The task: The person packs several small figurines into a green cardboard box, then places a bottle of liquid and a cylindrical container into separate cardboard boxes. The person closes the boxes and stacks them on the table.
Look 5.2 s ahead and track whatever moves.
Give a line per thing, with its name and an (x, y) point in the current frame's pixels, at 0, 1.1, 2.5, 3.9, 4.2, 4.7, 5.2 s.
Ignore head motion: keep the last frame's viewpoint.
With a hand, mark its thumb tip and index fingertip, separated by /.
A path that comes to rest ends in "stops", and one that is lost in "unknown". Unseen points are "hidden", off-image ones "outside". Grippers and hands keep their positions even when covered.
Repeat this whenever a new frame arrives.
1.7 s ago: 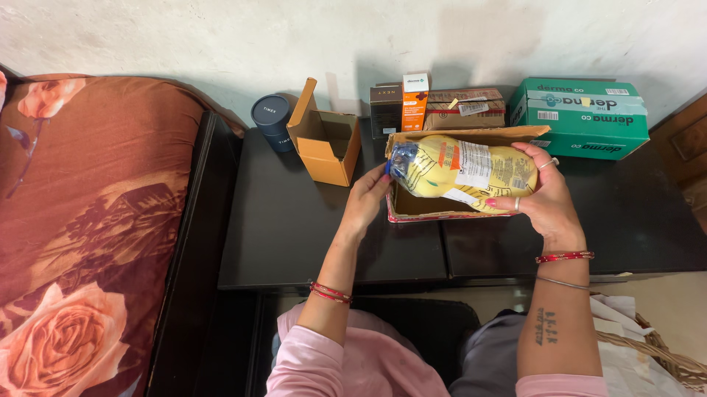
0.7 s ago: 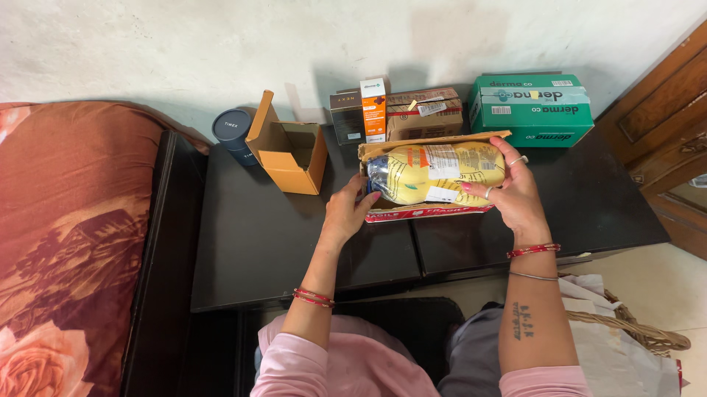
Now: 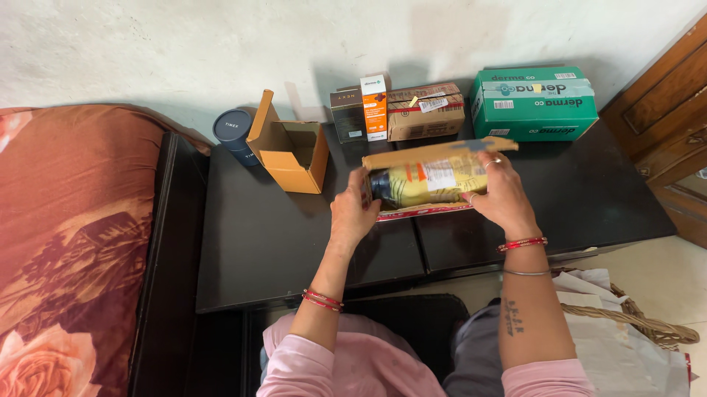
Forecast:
small piece of yellowish tape: hidden hidden hidden (538, 215) (456, 197) (457, 200) (453, 196)
left hand: (376, 202)/(368, 175) (376, 198)/(376, 177) (449, 198)/(420, 152) (448, 204)/(457, 162) (441, 201)/(456, 161) stops
right hand: (461, 191)/(480, 151) (460, 194)/(474, 162) (466, 207)/(475, 153) (539, 219)/(543, 210) (453, 198)/(459, 194) (461, 203)/(463, 198) (457, 198)/(458, 195)

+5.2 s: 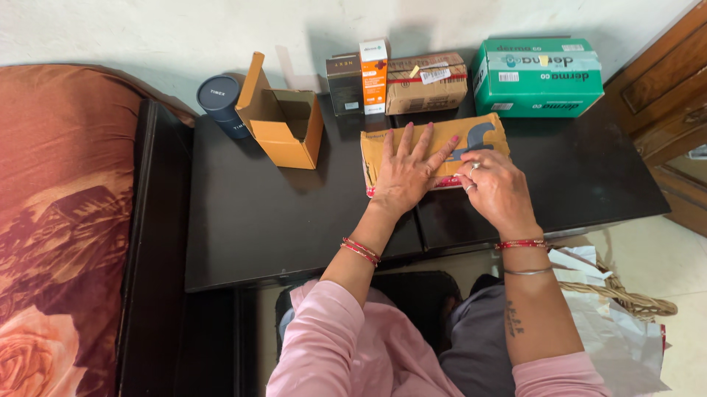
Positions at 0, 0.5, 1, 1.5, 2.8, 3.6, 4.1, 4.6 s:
left hand: (442, 180)/(459, 135) (439, 180)/(457, 136) (443, 183)/(460, 137) (442, 182)/(459, 136) (452, 181)/(463, 138) (445, 187)/(411, 126) (431, 176)/(384, 127) (429, 175)/(372, 128)
right hand: (461, 176)/(463, 174) (460, 179)/(462, 177) (460, 177)/(465, 176) (459, 175)/(464, 172) (463, 176)/(465, 175) (453, 191)/(491, 131) (453, 188)/(485, 128) (458, 182)/(478, 131)

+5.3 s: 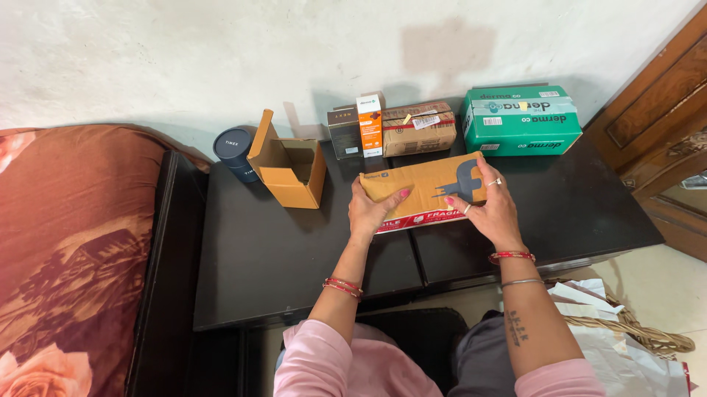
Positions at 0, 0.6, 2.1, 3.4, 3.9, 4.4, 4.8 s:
long cardboard box with red fragile tape: (424, 193) (430, 194) (542, 165) (543, 156) stops
small orange-brown cardboard box: (291, 170) (291, 170) (291, 170) (320, 176) (368, 203) stops
left hand: (406, 195)/(361, 177) (388, 187)/(358, 182) (478, 237)/(459, 215) (325, 196)/(287, 173) (339, 229)/(328, 178) (327, 207)/(325, 184) (278, 154)/(223, 133)
right hand: (448, 203)/(482, 157) (482, 179)/(477, 180) (506, 179)/(559, 182) (441, 178)/(477, 155) (391, 194)/(397, 176) (397, 194)/(392, 178) (380, 199)/(396, 165)

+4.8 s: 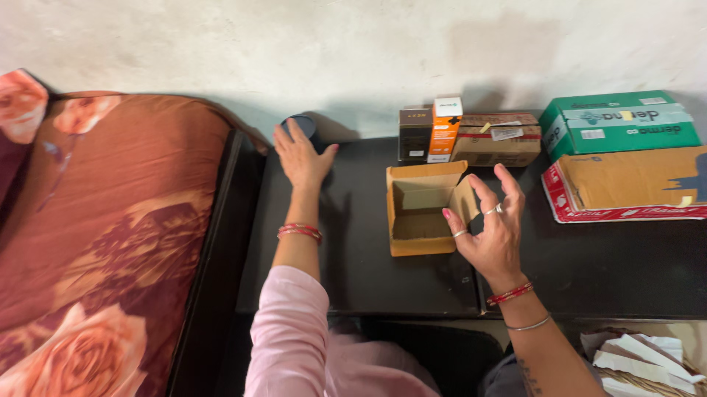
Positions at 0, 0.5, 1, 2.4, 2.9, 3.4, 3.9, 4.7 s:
dark blue Timex cylindrical container: (300, 130) (316, 147) (417, 198) (431, 214) (436, 217) (459, 209) (438, 215) (435, 229)
left hand: (336, 147)/(286, 120) (337, 159)/(294, 133) (434, 206)/(349, 152) (399, 229)/(388, 192) (398, 230)/(388, 191) (393, 235)/(388, 191) (395, 237)/(397, 194) (390, 240)/(382, 184)
right hand: (448, 212)/(473, 178) (476, 195)/(523, 165) (461, 232)/(534, 191) (422, 238)/(444, 196) (422, 240)/(451, 200) (442, 225)/(485, 174) (425, 241)/(458, 179) (440, 249)/(439, 213)

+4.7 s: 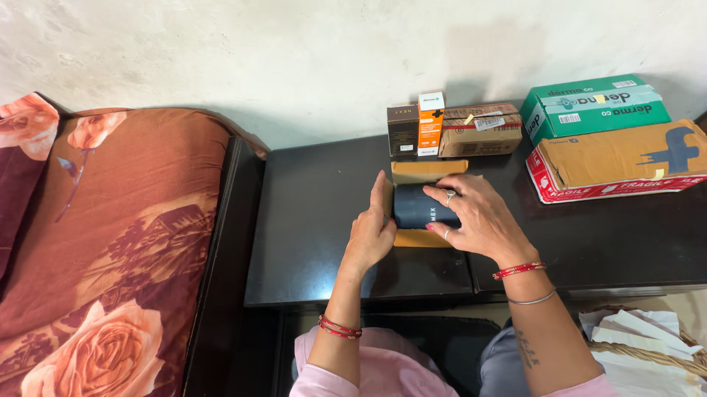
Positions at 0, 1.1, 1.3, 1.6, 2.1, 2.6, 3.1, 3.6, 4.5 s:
left hand: (386, 223)/(375, 171) (427, 232)/(406, 207) (425, 232)/(405, 204) (419, 232)/(393, 201) (406, 210)/(387, 223) (413, 215)/(398, 179) (437, 223)/(410, 184) (427, 239)/(400, 189) (428, 250)/(394, 182)
right hand: (432, 227)/(429, 194) (458, 186)/(481, 158) (454, 189)/(465, 164) (449, 217)/(452, 197) (452, 223)/(452, 209) (448, 226)/(451, 215) (439, 234)/(445, 188) (432, 252)/(430, 188) (433, 249)/(417, 192)

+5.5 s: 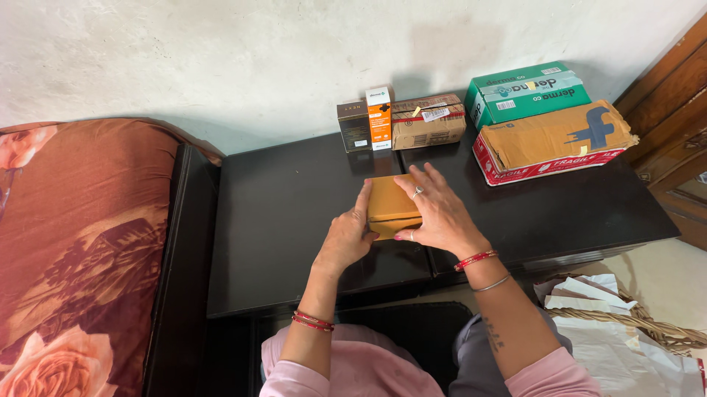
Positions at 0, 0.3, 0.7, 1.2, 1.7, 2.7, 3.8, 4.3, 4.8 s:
small orange-brown cardboard box: (393, 205) (414, 204) (496, 200) (549, 180) (565, 178) stops
crumpled brown paper: hidden hidden hidden hidden hidden hidden hidden (563, 352) (616, 254)
left hand: (376, 237)/(366, 178) (382, 250)/(370, 196) (393, 280)/(369, 222) (391, 288)/(369, 217) (390, 288)/(369, 217) (391, 288)/(370, 215) (393, 289)/(371, 217) (394, 288)/(372, 216) (411, 280)/(385, 219)
right hand: (398, 238)/(399, 176) (422, 236)/(418, 173) (514, 225)/(501, 166) (561, 206)/(566, 151) (568, 212)/(641, 157) (536, 343)/(563, 335) (568, 352)/(569, 345) (573, 376)/(579, 354) (679, 284)/(673, 270)

